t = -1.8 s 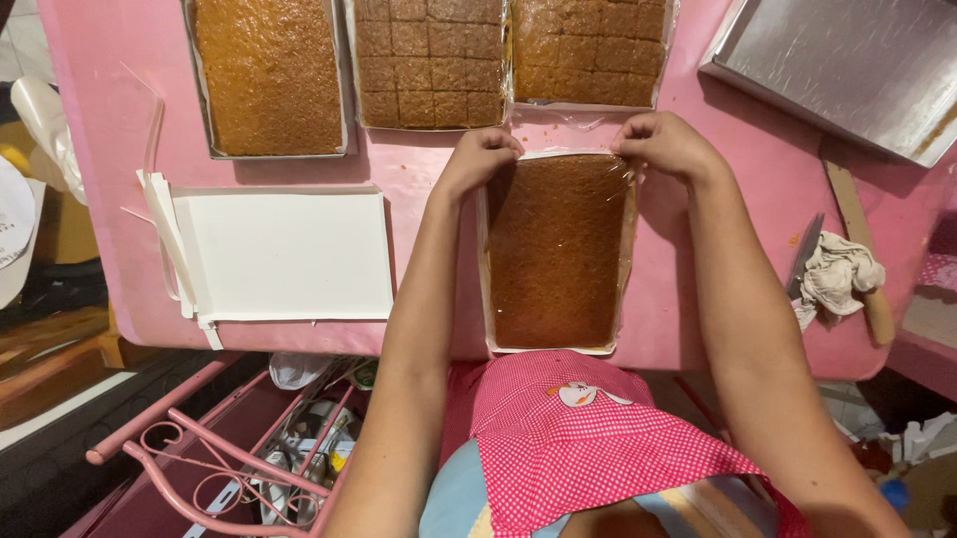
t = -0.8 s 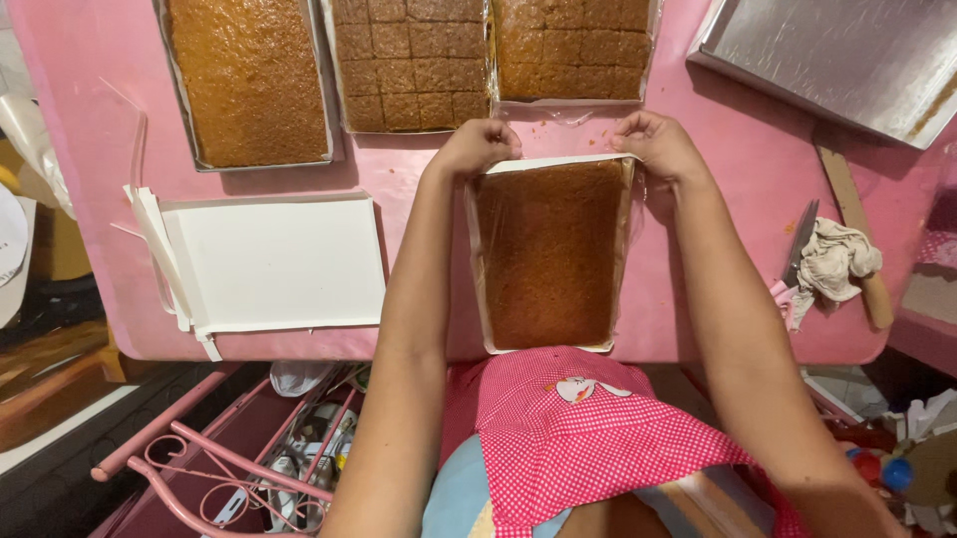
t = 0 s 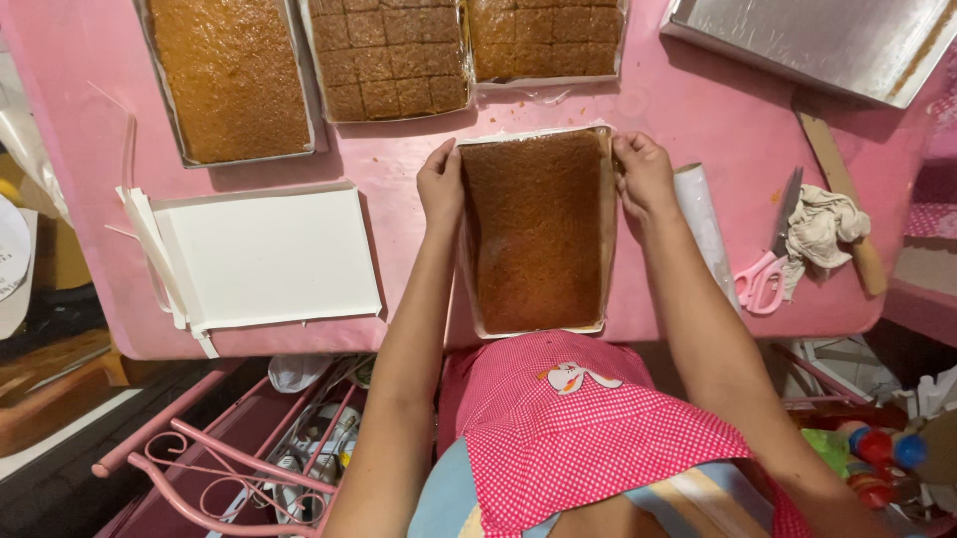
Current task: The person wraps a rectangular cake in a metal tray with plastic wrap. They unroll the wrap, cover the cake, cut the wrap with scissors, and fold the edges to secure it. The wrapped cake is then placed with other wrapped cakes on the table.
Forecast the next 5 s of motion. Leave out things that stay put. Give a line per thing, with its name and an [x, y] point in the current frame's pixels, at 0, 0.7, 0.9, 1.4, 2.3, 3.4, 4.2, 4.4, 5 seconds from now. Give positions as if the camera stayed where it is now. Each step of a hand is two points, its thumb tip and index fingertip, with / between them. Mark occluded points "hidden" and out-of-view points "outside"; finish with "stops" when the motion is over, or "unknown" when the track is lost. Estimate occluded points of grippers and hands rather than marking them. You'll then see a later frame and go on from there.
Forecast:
left hand: [458, 148]/[454, 137] [607, 136]/[611, 135] [612, 131]/[611, 136] [623, 127]/[624, 122] [613, 144]/[597, 131] [469, 171]/[457, 150] [468, 164]/[471, 160] [471, 164]/[473, 164] [456, 147]/[461, 149]
right hand: [612, 140]/[613, 141] [629, 151]/[625, 152] [629, 145]/[629, 152] [598, 143]/[607, 144] [612, 215]/[607, 223] [580, 173]/[578, 155] [468, 138]/[473, 148] [466, 138]/[470, 147] [453, 153]/[459, 154]

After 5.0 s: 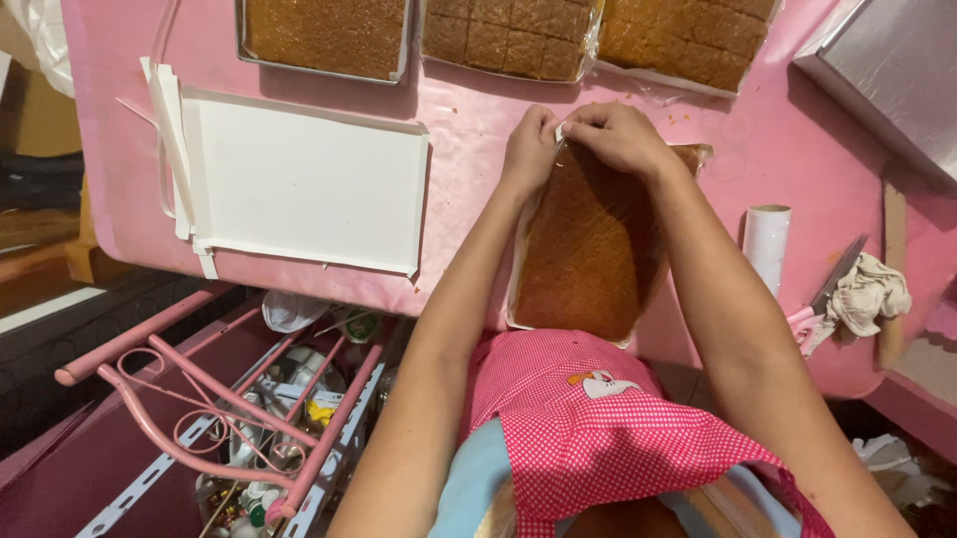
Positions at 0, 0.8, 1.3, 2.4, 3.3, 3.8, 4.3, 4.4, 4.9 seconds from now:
uncut brown cake in white paper tray with plastic wrap: [595, 235] [597, 228] [596, 222] [593, 214] [587, 222] [594, 223] stops
empty rectangular metal baking pan: [894, 75] [894, 75] [894, 75] [894, 75] [894, 75] [924, 49] [769, 86] [702, 107] [429, 119]
left hand: [550, 119]/[552, 122] [523, 167]/[533, 155] [518, 227]/[520, 228] [555, 270]/[515, 242] [685, 301]/[691, 262] [654, 274]/[659, 239] [566, 230]/[558, 197] [514, 211]/[503, 182] [334, 202]/[316, 177]
right hand: [559, 127]/[560, 129] [552, 125]/[579, 136] [670, 227]/[682, 209] [634, 290]/[669, 251] [887, 204]/[917, 186] [911, 176]/[920, 168] [797, 241]/[793, 235] [751, 240]/[742, 241] [504, 205]/[492, 211]

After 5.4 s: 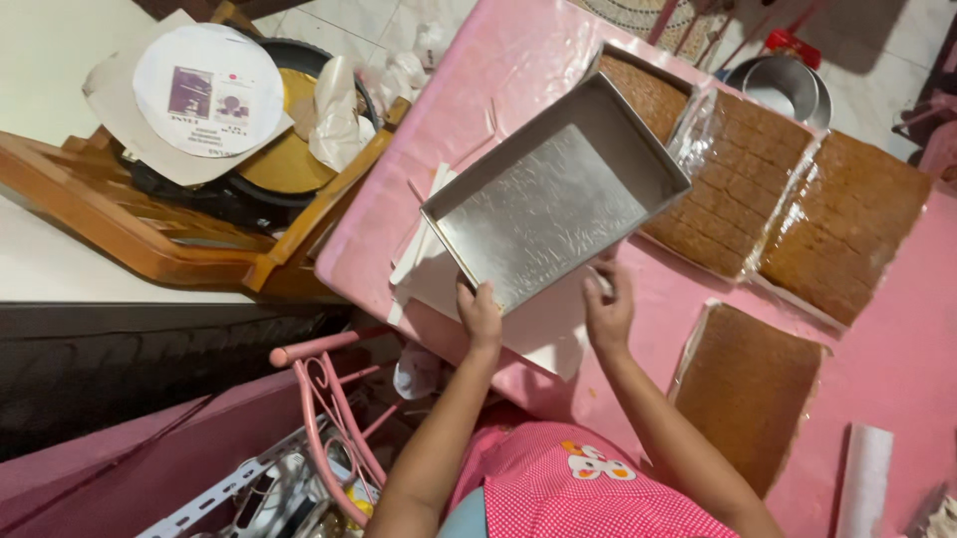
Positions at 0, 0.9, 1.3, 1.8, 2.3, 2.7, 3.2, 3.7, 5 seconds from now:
uncut brown cake in white paper tray with plastic wrap: [743, 395] [743, 395] [743, 395] [743, 395] [720, 392] [707, 393] [720, 403] [810, 388] outside
empty rectangular metal baking pan: [553, 194] [486, 94] [487, 101] [476, 98] stops
left hand: [491, 288]/[474, 269] [496, 166]/[463, 176] [502, 190]/[465, 187] [636, 327]/[627, 290] [689, 396]/[665, 364] [675, 379]/[649, 355] [693, 375]/[670, 364] [812, 375]/[759, 336] [933, 317]/[914, 276]
right hand: [591, 278]/[629, 253] [501, 159]/[513, 140] [528, 173]/[541, 162] [679, 324]/[682, 308] [761, 434]/[814, 438] [768, 421]/[788, 420] [770, 425]/[787, 415] [845, 412]/[879, 397] outside

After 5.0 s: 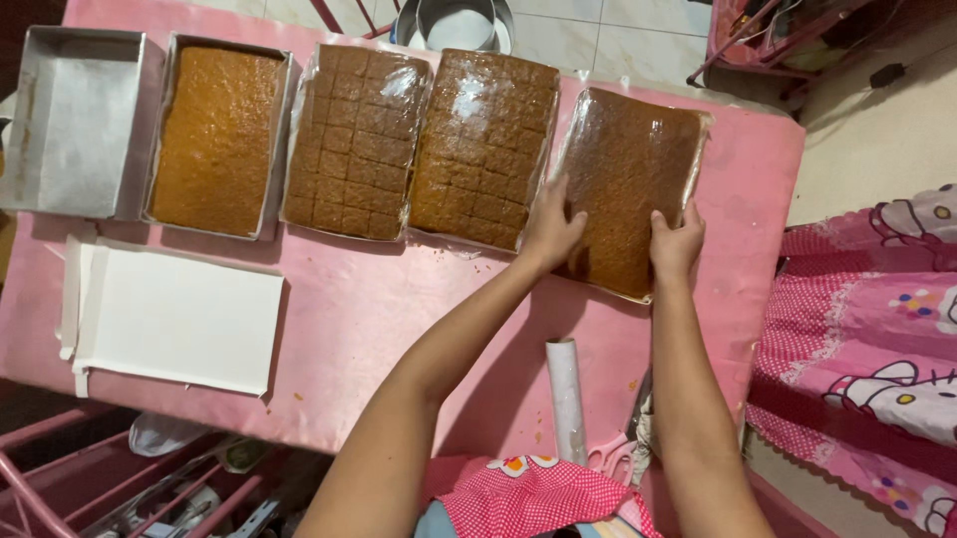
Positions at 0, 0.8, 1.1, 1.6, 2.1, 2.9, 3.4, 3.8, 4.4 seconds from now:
uncut brown cake in white paper tray with plastic wrap: [625, 191] [602, 231] stops
empty white cardboard tray: [182, 318] [182, 318] [182, 318] [180, 315] [193, 324] [384, 349] [409, 364] [401, 363] [401, 368]
left hand: [584, 211]/[562, 172] [396, 355]/[399, 334] [309, 377]/[307, 357] [249, 396]/[243, 374] [279, 415]/[280, 401] [339, 423]/[351, 415] [393, 434]/[396, 426] [387, 433]/[390, 431] [383, 435]/[386, 434]
right hand: [646, 209]/[681, 192] [491, 348]/[494, 344] [426, 375]/[425, 365] [331, 389]/[334, 382] [266, 374]/[287, 373] [462, 414]/[464, 406] [488, 428]/[486, 420] [473, 435]/[482, 421] [472, 437]/[482, 427]

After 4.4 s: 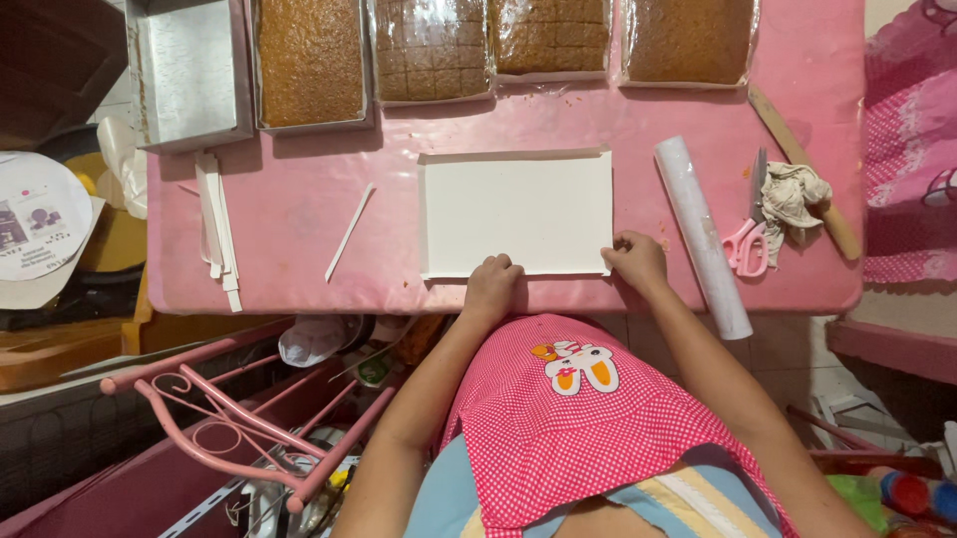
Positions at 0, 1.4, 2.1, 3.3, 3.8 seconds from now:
empty white cardboard tray: [516, 215] [514, 213] [510, 213] [511, 213] [495, 225]

